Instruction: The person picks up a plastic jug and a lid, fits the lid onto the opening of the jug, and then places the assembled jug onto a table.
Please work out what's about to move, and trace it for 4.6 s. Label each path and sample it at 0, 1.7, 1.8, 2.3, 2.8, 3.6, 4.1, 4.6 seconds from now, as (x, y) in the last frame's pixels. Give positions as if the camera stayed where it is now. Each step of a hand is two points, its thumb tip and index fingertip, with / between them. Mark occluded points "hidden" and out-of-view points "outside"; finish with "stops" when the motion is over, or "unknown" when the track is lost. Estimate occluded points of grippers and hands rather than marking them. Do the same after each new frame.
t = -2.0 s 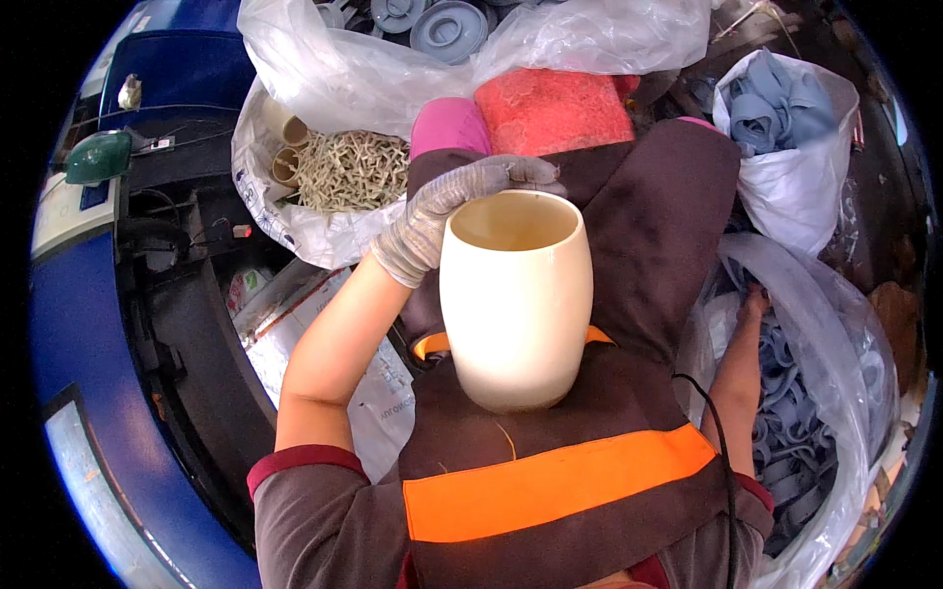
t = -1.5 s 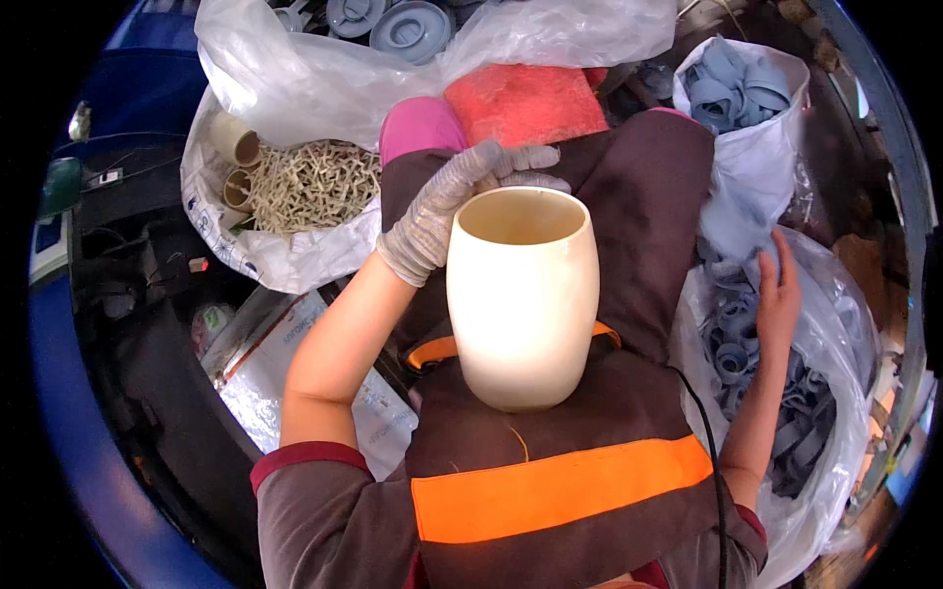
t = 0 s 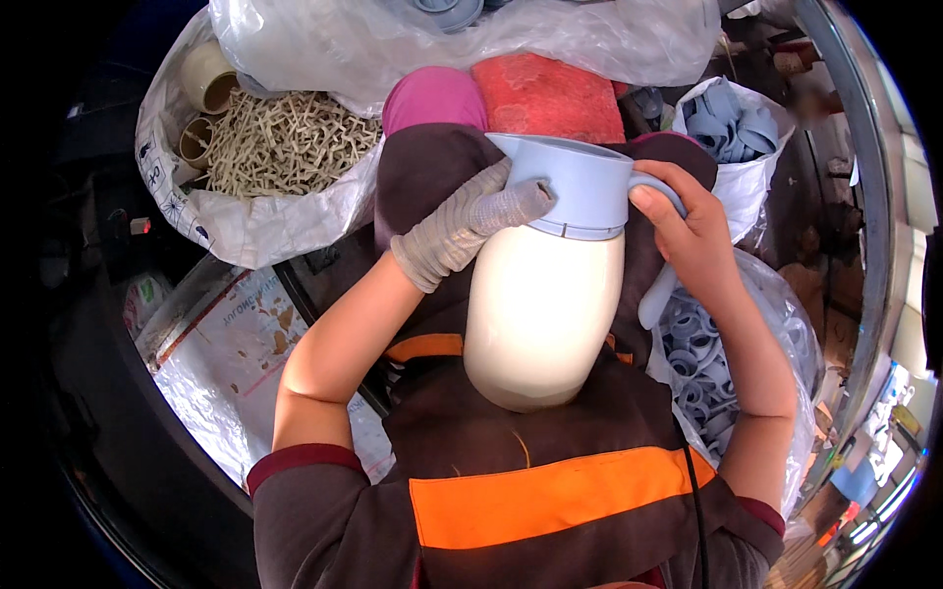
cream plastic jug body: (541, 306) (578, 120) (579, 120) (597, 145) (596, 120) (589, 125) (577, 122) (574, 135)
blue jug top with spout and handle: (567, 186) (603, 49) (603, 47) (660, 102) (585, 44) (594, 51) (612, 57) (648, 106)
tan ring-shaped roll: hidden (512, 257) (511, 253) (606, 38) hidden hidden outside (624, 23)
left hand: (553, 193)/(581, 170) (531, 278)/(532, 221) (535, 280)/(530, 218) (662, 88)/outside unknown
right hand: (636, 194)/(630, 176) (634, 113)/(660, 51) (633, 113)/(659, 50) (638, 113)/(661, 56) (649, 136)/(668, 104) (649, 138)/(668, 99) (658, 122)/(671, 88) (658, 131)/(669, 100)

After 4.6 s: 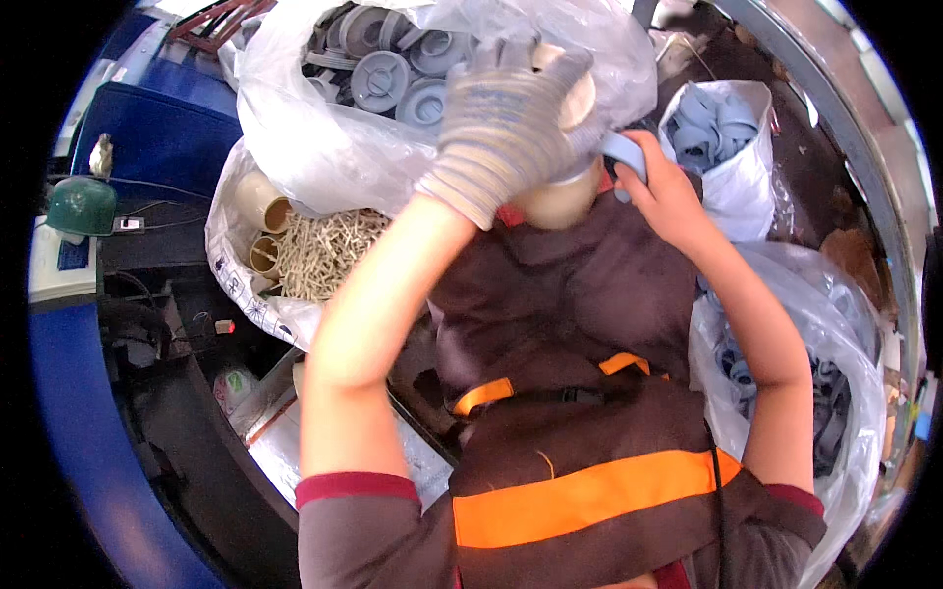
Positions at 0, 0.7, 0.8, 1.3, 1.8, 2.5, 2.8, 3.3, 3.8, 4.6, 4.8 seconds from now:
cream plastic jug body: (558, 197) (573, 265) (535, 253) (431, 231) (429, 223) (464, 244) (481, 225) (564, 235) hidden hidden hidden
blue jug top with spout and handle: (607, 150) (491, 234) (457, 233) (347, 271) (346, 269) (387, 283) (367, 260) (460, 228) hidden hidden hidden
tan ring-shaped roll: (564, 88) (561, 321) stops
round blue-grey lid: (424, 106) (424, 106) (424, 106) (438, 106) (543, 138) (543, 209) (584, 199) hidden hidden hidden hidden
cream plastic jug body: (326, 375) (326, 375) (326, 375) (326, 375) (326, 375) (326, 375) (326, 375) (326, 375) (326, 375) (296, 320) (396, 283)
cream plastic sprue: hidden hidden hidden hidden hidden hidden hidden hidden hidden (337, 319) (411, 284)
left hand: (591, 112)/(584, 48) (499, 242)/(494, 223) (458, 225)/(465, 214) (329, 262)/(353, 249) (324, 264)/(346, 253) (368, 258)/(401, 249) (346, 258)/(368, 233) (455, 270)/(460, 230) (299, 259)/(288, 250) (229, 339)/(252, 308) (303, 288)/(331, 252)
right hand: (622, 168)/(623, 138) (527, 194)/(523, 178) (502, 140)/(501, 145) (464, 93)/(472, 80) (545, 156)/(534, 121) (559, 249)/(540, 177) (566, 198)/(553, 174) (620, 219)/(602, 220) unknown

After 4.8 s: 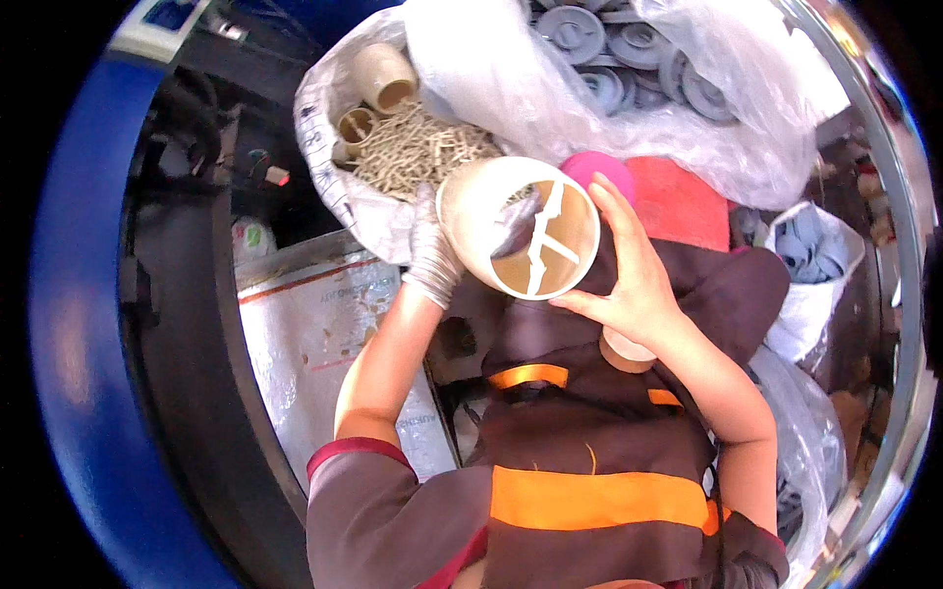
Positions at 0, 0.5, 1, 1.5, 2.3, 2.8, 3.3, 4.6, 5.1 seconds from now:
cream plastic jug body: (516, 225) (619, 342) (613, 324) (660, 346) (676, 363) (682, 358) (644, 370) (640, 390) (645, 384)
cream plastic sprue: (547, 239) (650, 286) hidden hidden hidden hidden hidden hidden hidden
blue jug top with spout and handle: hidden hidden hidden hidden hidden (729, 385) (743, 289) (709, 308) (718, 298)
left hand: (411, 175)/(465, 158) (644, 345)/(652, 279) (542, 167)/(541, 150) (658, 243)/(665, 253) (662, 268)/(671, 267) (676, 265)/(687, 261) (707, 236)/(726, 275) (702, 323)/(711, 297) (707, 284)/(719, 283)
right hand: (565, 293)/(603, 186) (671, 372)/(686, 278) (657, 315)/(682, 281) (702, 428)/(700, 428) (715, 398)/(723, 393) (725, 391)/(733, 390) (799, 335)/(787, 308) (764, 337)/(759, 311) (765, 320)/(755, 300)

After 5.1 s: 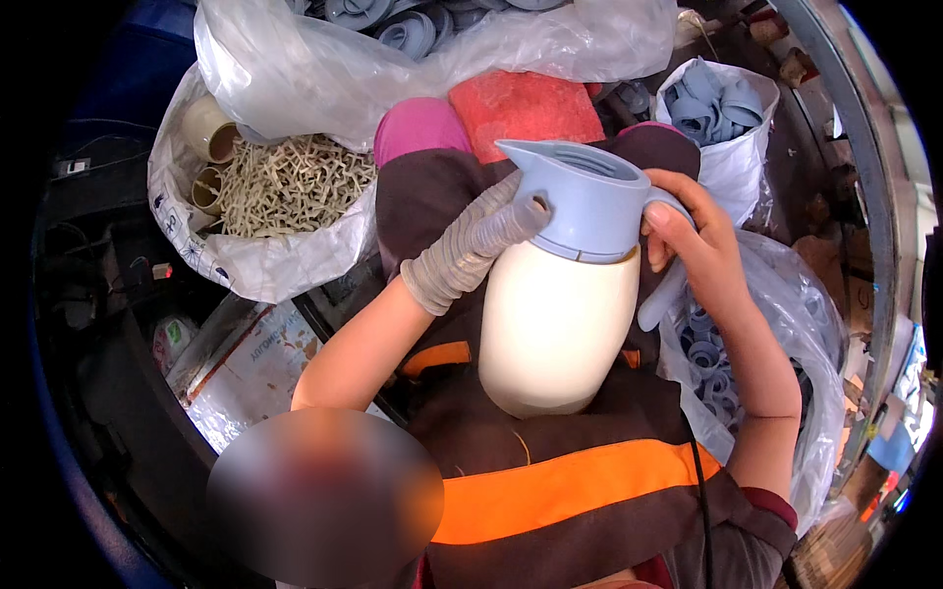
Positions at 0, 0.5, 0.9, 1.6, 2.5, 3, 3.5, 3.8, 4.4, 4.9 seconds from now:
tan ring-shaped roll: (513, 277) (513, 277) (513, 277) (513, 277) (625, 57) outside (600, 39) (464, 199) hidden hidden
cream plastic jug body: (557, 321) (559, 312) (558, 321) (564, 330) (561, 213) (557, 152) (567, 152) (617, 179) (488, 218) (499, 211)
blue jug top with spout and handle: (581, 200) (590, 178) (582, 207) (610, 222) (657, 132) (550, 93) (602, 113) (623, 56) (371, 198) (386, 204)
large clear plastic bag of lids: (413, 44) (413, 44) (413, 44) (413, 44) (413, 44) (413, 44) (413, 44) (413, 44) (413, 44) outside
left hand: (540, 195)/(579, 181) (522, 162)/(578, 172) (562, 222)/(585, 191) (526, 186)/(562, 171) (662, 112)/outside (727, 39)/outside (627, 75)/outside (497, 174)/(471, 78) (369, 181)/(396, 165) (377, 176)/(406, 169)
right hand: (658, 201)/(639, 180) (662, 177)/(640, 179) (647, 207)/(636, 194) (696, 220)/(685, 249) (624, 134)/(620, 104) (623, 145)/(637, 111) (627, 137)/(640, 103) (694, 107)/(682, 100) outside outside

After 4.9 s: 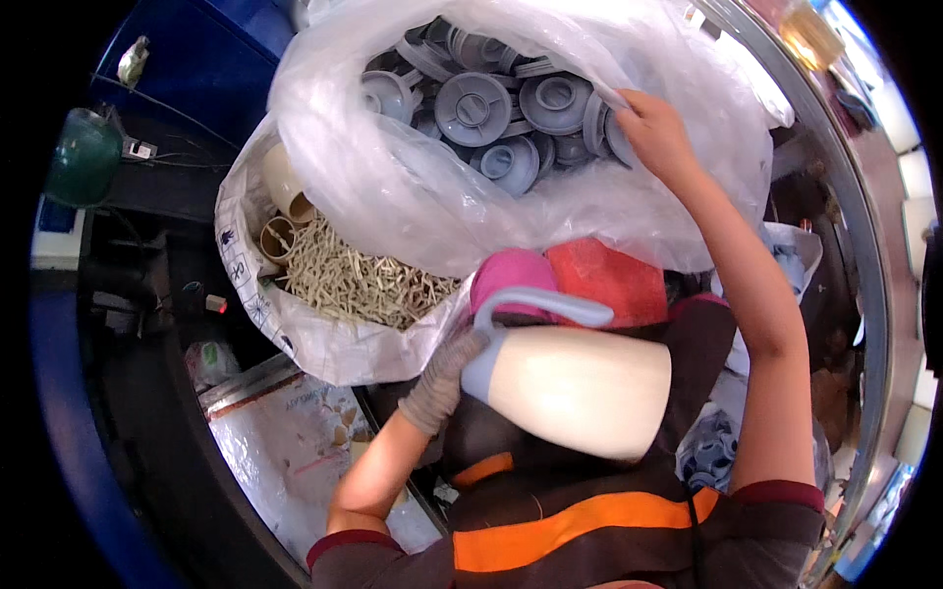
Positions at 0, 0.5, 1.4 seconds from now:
cream plastic jug body: (578, 390) (577, 349) (519, 268)
blue jug top with spout and handle: (483, 358) (466, 337) (403, 303)
round blue-grey lid: hidden (680, 218) (675, 240)
large clear plastic bag of lids: (508, 133) (514, 174) (542, 158)
left hand: (484, 337)/(502, 323) (460, 307)/(473, 283) (375, 287)/(410, 265)
right hand: (629, 113)/(618, 94) (797, 146)/(805, 97) (669, 249)/(697, 227)

